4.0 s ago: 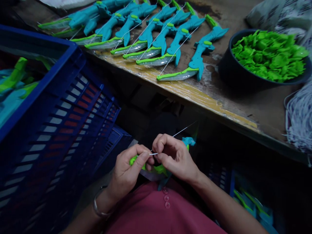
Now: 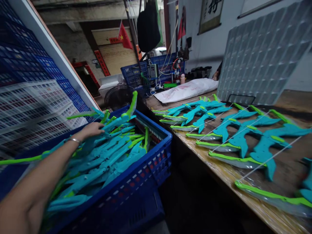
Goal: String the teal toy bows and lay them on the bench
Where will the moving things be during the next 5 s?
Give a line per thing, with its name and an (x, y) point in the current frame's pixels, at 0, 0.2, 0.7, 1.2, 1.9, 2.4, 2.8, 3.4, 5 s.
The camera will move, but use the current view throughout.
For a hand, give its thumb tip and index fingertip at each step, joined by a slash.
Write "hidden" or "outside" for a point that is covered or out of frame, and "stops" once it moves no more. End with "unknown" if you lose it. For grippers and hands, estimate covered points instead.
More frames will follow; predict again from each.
teal and green toy bow: (100, 129) (99, 130) hidden hidden outside outside outside outside (238, 232)
left hand: (109, 125)/(107, 125) (105, 123)/(107, 116) unknown

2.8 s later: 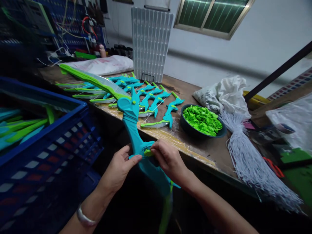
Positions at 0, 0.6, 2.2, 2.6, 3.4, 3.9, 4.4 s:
teal and green toy bow: (144, 152) (136, 153) (136, 144) (141, 161) (133, 172) (125, 176) (135, 172)
small green plastic clip: (148, 153) (140, 154) (133, 148) hidden hidden hidden hidden
left hand: (144, 153)/(143, 145) (140, 155)/(140, 145) (129, 136)/(132, 138) (137, 151)/(141, 156) (138, 163)/(140, 160) (124, 162)/(131, 160) (140, 158)/(144, 158)
right hand: (152, 151)/(151, 155) (144, 153)/(140, 153) (190, 121)/(193, 120) (188, 117)/(191, 120) unknown

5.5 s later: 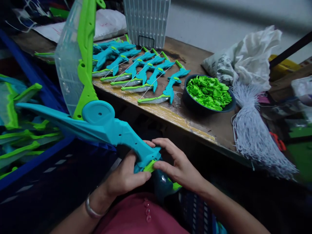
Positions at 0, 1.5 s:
teal and green toy bow: (148, 158) (145, 142)
small green plastic clip: (150, 166) (147, 147)
left hand: (150, 172)/(151, 146) (149, 155)/(151, 135)
right hand: (154, 165)/(152, 143) (151, 147)/(153, 134)

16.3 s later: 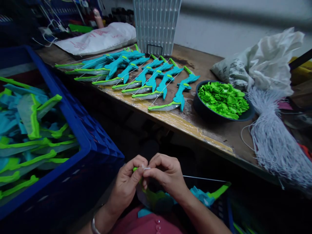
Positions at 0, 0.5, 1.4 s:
teal and green toy bow: (188, 197) (177, 202) (185, 197)
right hand: (144, 172)/(150, 176) (152, 165)/(146, 171) (151, 171)/(146, 170)

